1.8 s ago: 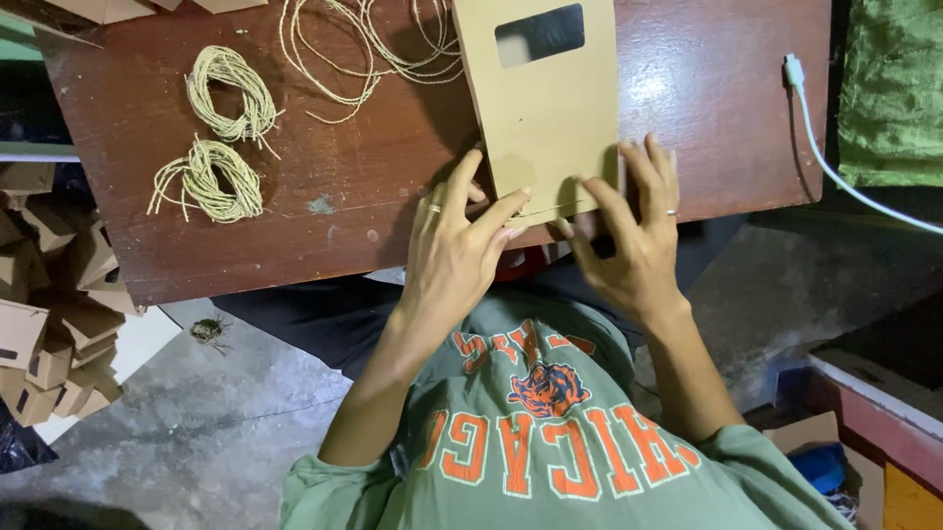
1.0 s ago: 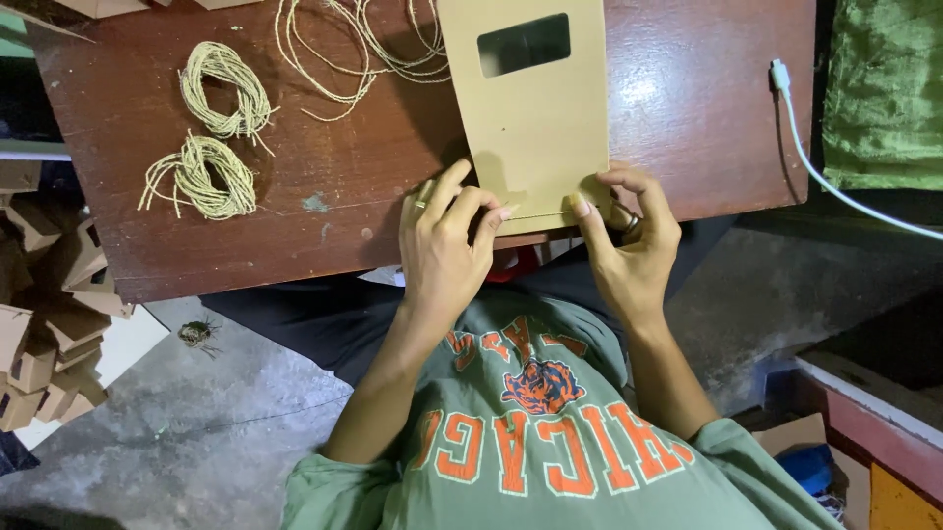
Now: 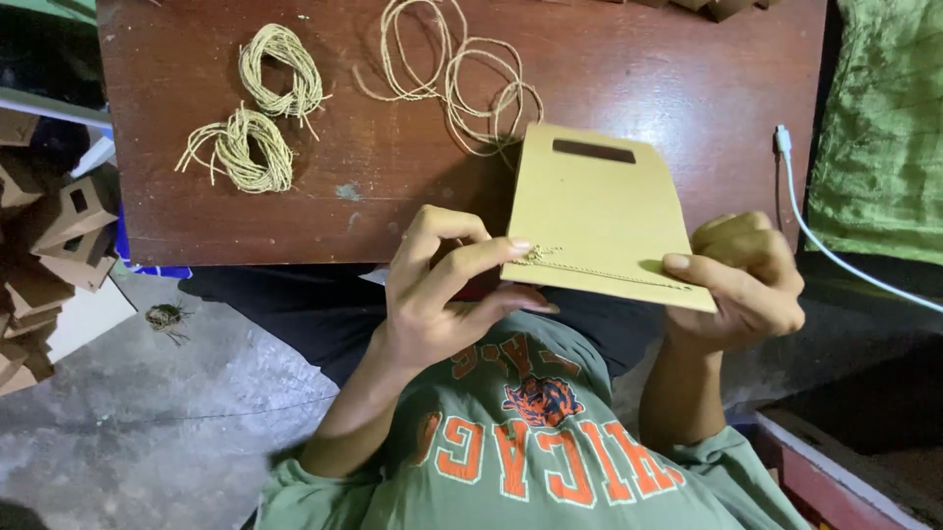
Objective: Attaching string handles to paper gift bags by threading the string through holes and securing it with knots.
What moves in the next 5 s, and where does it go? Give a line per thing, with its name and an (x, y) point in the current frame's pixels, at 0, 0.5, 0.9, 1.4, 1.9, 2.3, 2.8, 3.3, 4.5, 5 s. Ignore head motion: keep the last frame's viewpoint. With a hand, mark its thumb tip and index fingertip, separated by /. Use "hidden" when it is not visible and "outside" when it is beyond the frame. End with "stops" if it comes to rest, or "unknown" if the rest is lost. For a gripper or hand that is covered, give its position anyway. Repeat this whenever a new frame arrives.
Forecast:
kraft paper gift bag with window and string handle: (601, 218) (613, 199) (616, 201) (613, 208) (712, 155) (566, 225) outside (89, 98) hidden hidden
left hand: (545, 296)/(523, 243) (548, 233)/(525, 201) (556, 206)/(538, 193) (537, 246)/(512, 154) (487, 212)/(438, 139) (482, 309)/(459, 223) outside (130, 168)/(111, 185) outside (440, 229)/(450, 217)
right hand: (656, 260)/(676, 253) (729, 225)/(706, 197) (726, 207)/(706, 181) (627, 230)/(652, 179) (779, 184)/(781, 145) (651, 217)/(634, 194) (578, 206)/(582, 176) (551, 208)/(554, 203) (538, 199)/(542, 191) (679, 131)/(710, 85)

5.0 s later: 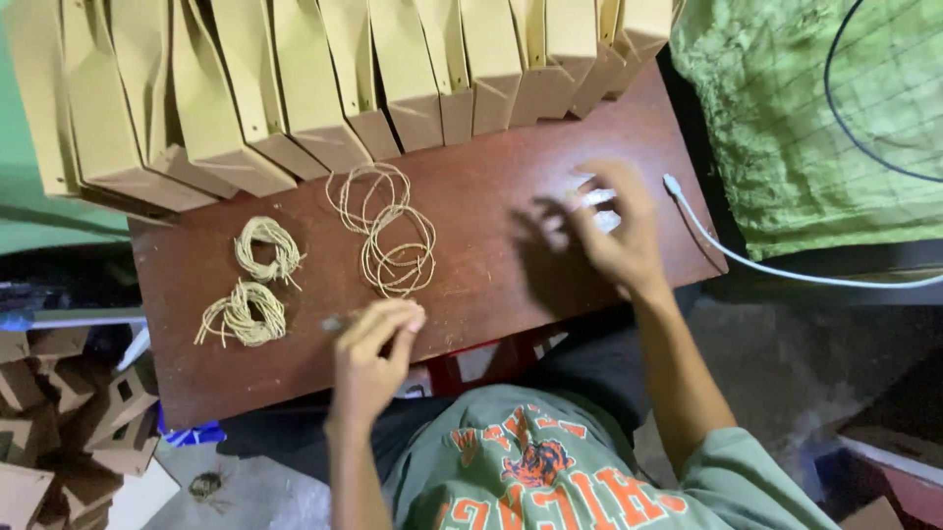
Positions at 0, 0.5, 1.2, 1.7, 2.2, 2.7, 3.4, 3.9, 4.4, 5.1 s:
kraft paper gift bag with window and punched holes: (47, 115) (47, 115) (47, 115) (62, 189) outside (440, 346) (442, 250) (578, 292) (594, 272) (619, 195)
left hand: (415, 324)/(420, 313) (419, 322)/(419, 314) (169, 264)/(165, 274) (116, 206)/(54, 183) outside (338, 395)/(343, 365) (395, 310)/(367, 248) (489, 313)/(486, 300) (519, 316)/(515, 300) (379, 290)/(376, 289)
right hand: (570, 206)/(576, 172) (623, 93)/(652, 41) (575, 196)/(600, 158) (543, 257)/(558, 225) (531, 258)/(544, 223) (538, 332)/(551, 235) (528, 314)/(529, 328) (610, 318)/(641, 208) (677, 279)/(701, 251) (676, 242)/(707, 220)

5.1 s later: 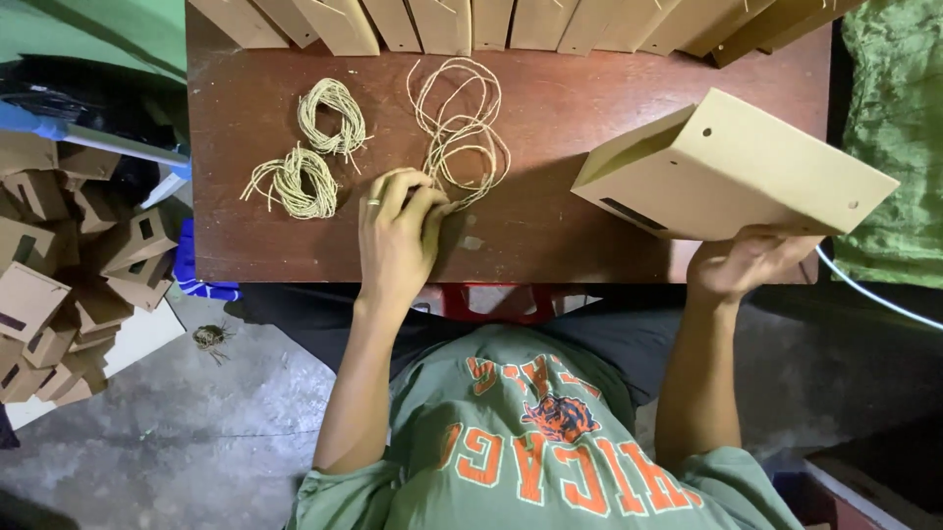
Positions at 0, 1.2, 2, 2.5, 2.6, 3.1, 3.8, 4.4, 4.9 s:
single length of tan twine: (464, 169) (525, 197) (661, 265) (823, 329) (772, 311) (770, 294) (601, 302) (550, 247) (538, 273)
left hand: (445, 207)/(443, 205) (541, 283)/(544, 242) (454, 168)/(456, 136) (440, 156)/(440, 128) (436, 154)/(439, 129) (452, 218)/(471, 169) (495, 302)/(507, 303) (344, 236)/(338, 233) (306, 270)/(300, 280)
right hand: (770, 243)/(821, 229) (568, 271)/(559, 285) (938, 444)/(878, 402) outside/(922, 422) outside/(927, 426) outside/(919, 425) (695, 320)/(694, 318) (765, 261)/(756, 275) (786, 270)/(781, 290)

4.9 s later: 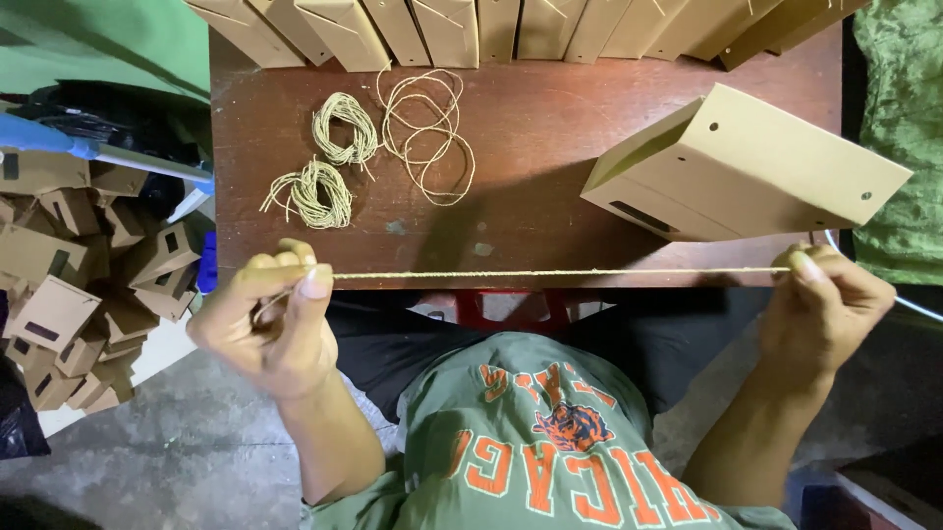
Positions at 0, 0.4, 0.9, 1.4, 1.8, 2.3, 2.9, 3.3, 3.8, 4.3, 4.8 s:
single length of tan twine: (545, 272) (552, 284) (537, 270) (551, 237) (580, 253) (582, 284) (577, 291) (569, 287) (572, 289) (587, 277) (591, 289)
left hand: (319, 271)/(313, 280) (302, 285)/(298, 293) (308, 261)/(287, 275) (458, 235)/(437, 240) (567, 293)/(552, 276) (563, 273)/(557, 269) (570, 277)/(569, 280) (553, 269)/(553, 273) (554, 279)/(553, 279) (568, 284)/(562, 288) (605, 306)/(598, 305)
right hand: (801, 265)/(797, 286) (814, 268)/(803, 297) (737, 259)/(738, 275) (714, 264)/(746, 229) (693, 310)/(697, 282) (604, 291)/(598, 317) (586, 290)/(582, 309) (600, 288)/(598, 324) (604, 293)/(594, 311) (622, 292)/(611, 303) (627, 303)/(601, 285)

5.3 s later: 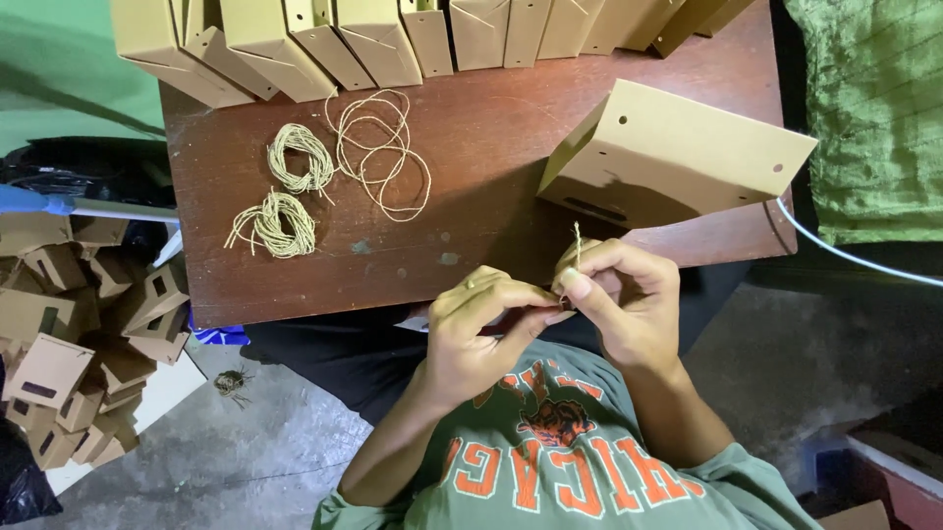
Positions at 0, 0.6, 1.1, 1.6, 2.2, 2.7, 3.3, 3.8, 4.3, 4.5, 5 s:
single length of tan twine: (569, 283) (555, 297) (554, 304) (551, 303) (559, 306) (553, 303) (552, 299) (567, 296) (567, 308) (577, 304) (648, 308)
left hand: (558, 307)/(553, 306) (560, 318)/(557, 324) (540, 306)/(543, 321) (534, 307)/(541, 319) (547, 321)/(540, 329) (550, 320)/(548, 321) (543, 313)/(545, 312) (561, 320)/(545, 301) (558, 323)/(553, 319) (564, 299)/(561, 308) (594, 314)/(581, 314)
right hand: (565, 277)/(571, 292) (553, 287)/(568, 305) (555, 290)/(571, 303) (560, 292)/(573, 304) (579, 283)/(576, 292) (569, 301)/(580, 312) (571, 295)/(576, 301) (592, 282)/(599, 293) (587, 300)/(581, 304) (597, 290)/(587, 294) (824, 281)/(793, 283)

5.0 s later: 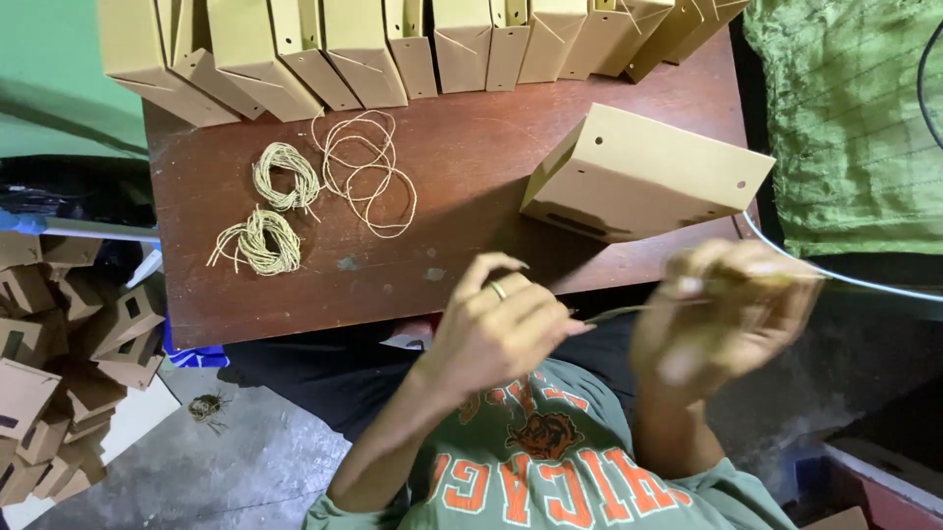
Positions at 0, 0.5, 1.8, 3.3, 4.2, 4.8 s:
kraft paper gift bag with window and punched holes: (642, 177) (652, 181) (605, 225) (595, 241) (590, 245) (577, 249)
single length of tan twine: (626, 309) (708, 269) (580, 237) (569, 264) (541, 238) (481, 231)
left hand: (576, 317)/(563, 318) (587, 195)/(568, 164) (563, 241)/(551, 236) (554, 254)/(553, 254) (453, 219)/(463, 226) (397, 210)/(415, 175)
right hand: (785, 277)/(757, 280) (764, 247)/(731, 246) (601, 228)/(600, 231) (591, 253)/(612, 214) (632, 227)/(605, 208) (611, 231)/(592, 207)

